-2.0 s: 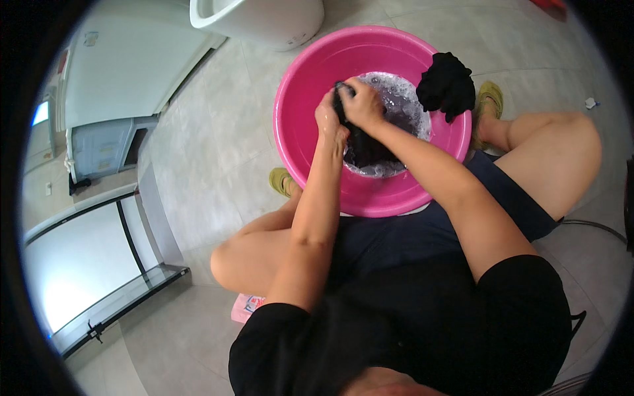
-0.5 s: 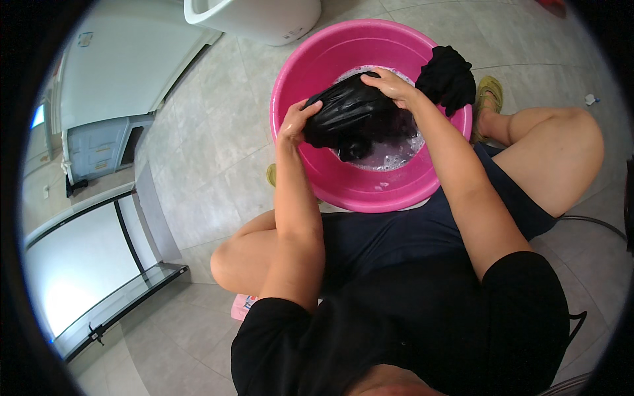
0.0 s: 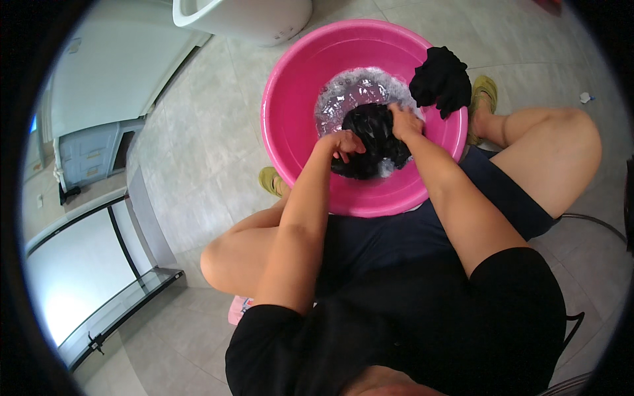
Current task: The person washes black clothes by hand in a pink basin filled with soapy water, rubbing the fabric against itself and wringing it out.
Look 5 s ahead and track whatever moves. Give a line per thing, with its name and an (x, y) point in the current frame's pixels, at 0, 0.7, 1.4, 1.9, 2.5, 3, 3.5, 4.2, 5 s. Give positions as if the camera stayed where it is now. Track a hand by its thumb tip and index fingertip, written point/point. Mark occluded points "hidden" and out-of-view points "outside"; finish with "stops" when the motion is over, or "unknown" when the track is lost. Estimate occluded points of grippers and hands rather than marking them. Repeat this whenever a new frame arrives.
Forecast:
wet black garment: (372, 139) (349, 98) (361, 131) (361, 129) (351, 122) (330, 116) (365, 125) (360, 113) (355, 122)
left hand: (353, 152)/(353, 145) (315, 101)/(323, 93) (323, 81)/(338, 81) (297, 95)/(305, 102) (315, 101)/(320, 97) (261, 104)/(276, 94) (360, 152)/(348, 130) (282, 101)/(310, 92) (304, 96)/(322, 97)
right hand: (391, 126)/(389, 110) (356, 50)/(336, 34) (334, 80)/(340, 66) (296, 101)/(305, 110) (327, 74)/(326, 68) (368, 78)/(363, 70) (390, 122)/(386, 106) (310, 117)/(313, 113) (305, 115)/(313, 109)

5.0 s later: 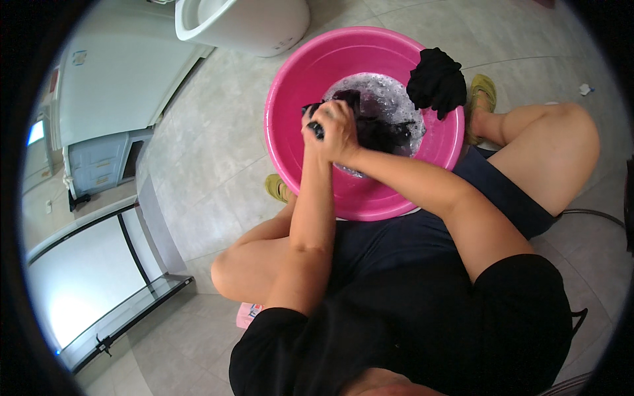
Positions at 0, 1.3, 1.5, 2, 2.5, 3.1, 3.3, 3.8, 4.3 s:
wet black garment: (365, 127) (297, 78) (293, 102) (306, 112) (270, 88) (303, 127) (296, 122) (302, 90) (311, 132)
left hand: (318, 102)/(334, 103) (252, 74)/(243, 46) (248, 67)/(246, 52) (214, 90)/(222, 74) (164, 113)/(164, 107) (219, 100)/(226, 81) (221, 100)/(227, 78) (221, 96)/(224, 85) (231, 40)/(255, 38)
right hand: (318, 119)/(325, 113) outside/(208, 0) (179, 54)/(183, 52) (369, 98)/(360, 90) (367, 22)/(354, 17) (381, 179)/(368, 168) (359, 164)/(340, 147) outside/(307, 9) (271, 75)/(267, 67)

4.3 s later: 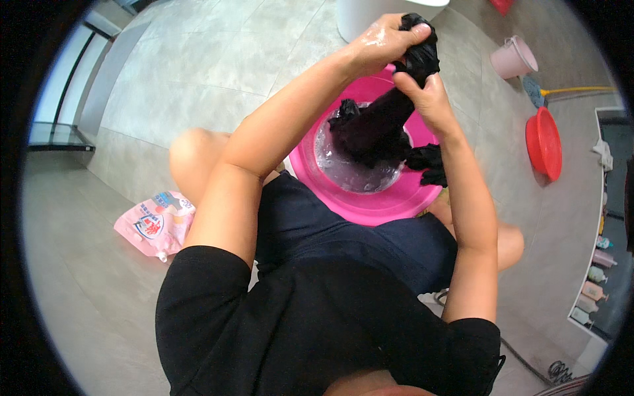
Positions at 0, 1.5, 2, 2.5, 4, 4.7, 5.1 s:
wet black garment: (381, 119) (393, 134) (376, 134) (386, 138) (355, 168) (348, 165) (374, 152)
left hand: (430, 34)/(428, 46) (375, 117)/(392, 99) (403, 106)/(401, 101) (340, 103)/(344, 101) (322, 148)/(333, 137) (351, 129)/(330, 121) (348, 106)/(361, 114)
right hand: (409, 69)/(401, 59) (424, 120)/(426, 112) (387, 125)/(393, 117) (438, 114)/(441, 110) (379, 150)/(373, 144) (359, 148)/(361, 140) (345, 127)/(352, 125)

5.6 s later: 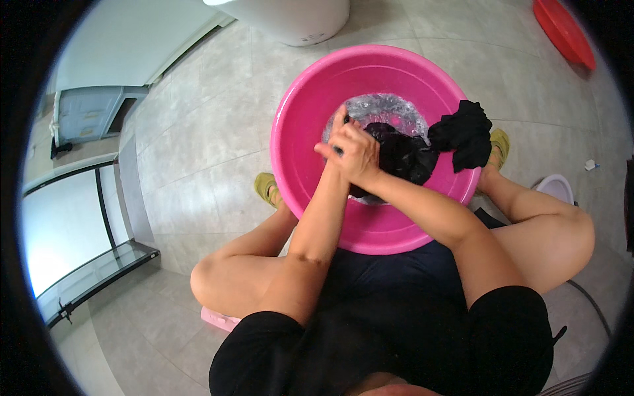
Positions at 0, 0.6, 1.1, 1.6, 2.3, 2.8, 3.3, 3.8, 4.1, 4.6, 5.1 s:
wet black garment: (394, 156) (384, 149) (374, 177) (375, 168) (388, 156) (388, 164) (383, 161) (375, 174) (374, 173) (392, 160) (393, 165)
left hand: (354, 110)/(363, 109) (364, 98)/(376, 105) (353, 152)/(345, 151) (355, 147)/(340, 124) (331, 126)/(357, 123) (360, 111)/(369, 116) (362, 106)/(374, 113) (358, 144)/(332, 138) (342, 131)/(344, 141) (344, 122)/(359, 124) (361, 114)/(370, 116)
right hand: (328, 138)/(337, 131) (383, 97)/(383, 107) (383, 163)/(380, 151) (377, 142)/(379, 124) (329, 166)/(338, 157) (358, 116)/(365, 119) (381, 95)/(381, 103) (377, 150)/(371, 135) (378, 143)/(378, 127) (333, 154)/(343, 150) (369, 106)/(372, 113)

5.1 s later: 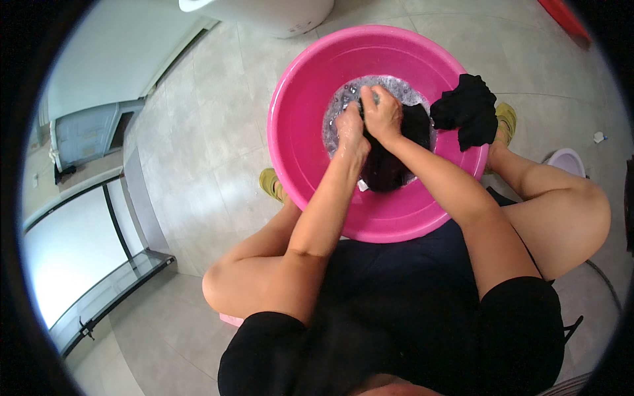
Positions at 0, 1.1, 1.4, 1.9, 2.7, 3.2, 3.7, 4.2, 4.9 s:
wet black garment: (391, 150) (362, 133) (358, 154) (382, 141) (382, 142) (374, 151) (380, 146) (383, 157) (371, 150)
left hand: (352, 101)/(361, 102) (322, 113)/(326, 119) (332, 132)/(337, 137) (339, 103)/(352, 100) (339, 102)/(349, 103) (352, 143)/(338, 126) (329, 108)/(343, 105) (335, 100)/(350, 99) (306, 109)/(287, 100)
right hand: (357, 93)/(362, 99) (365, 87)/(371, 74) (370, 125)/(366, 111) (336, 117)/(346, 111) (338, 99)/(344, 104) (371, 129)/(371, 112) (320, 166)/(326, 153) (321, 132)/(332, 132) (378, 132)/(367, 111)

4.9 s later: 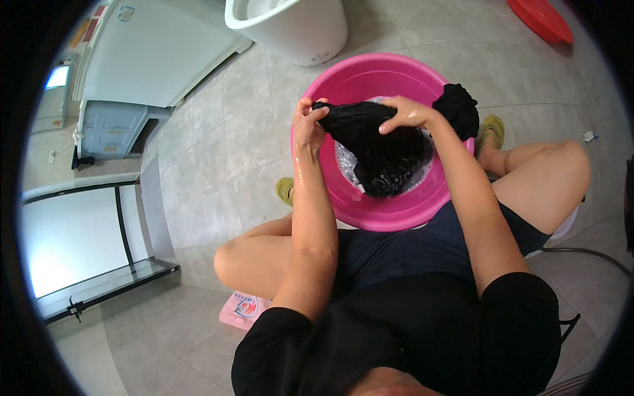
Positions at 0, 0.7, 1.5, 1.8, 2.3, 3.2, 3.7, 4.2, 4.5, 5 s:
wet black garment: (378, 147) (374, 137) (382, 152) (392, 150) (381, 145) (378, 163) (376, 132) (372, 142) (381, 151) (382, 154)
left hand: (328, 110)/(314, 103) (302, 101)/(320, 91) (337, 112)/(344, 109) (349, 105)/(357, 117) (349, 102)/(351, 105) (369, 141)/(361, 136) (336, 82)/(352, 81) (332, 80)/(339, 80) (364, 122)/(356, 121) (348, 116)/(365, 122)
right hand: (384, 131)/(376, 117) (379, 117)/(374, 105) (330, 130)/(338, 121) (350, 111)/(356, 120) (399, 91)/(409, 96) (381, 120)/(381, 114) (352, 77)/(350, 69) (359, 147)/(359, 146) (396, 132)/(401, 114) (343, 151)/(345, 145)

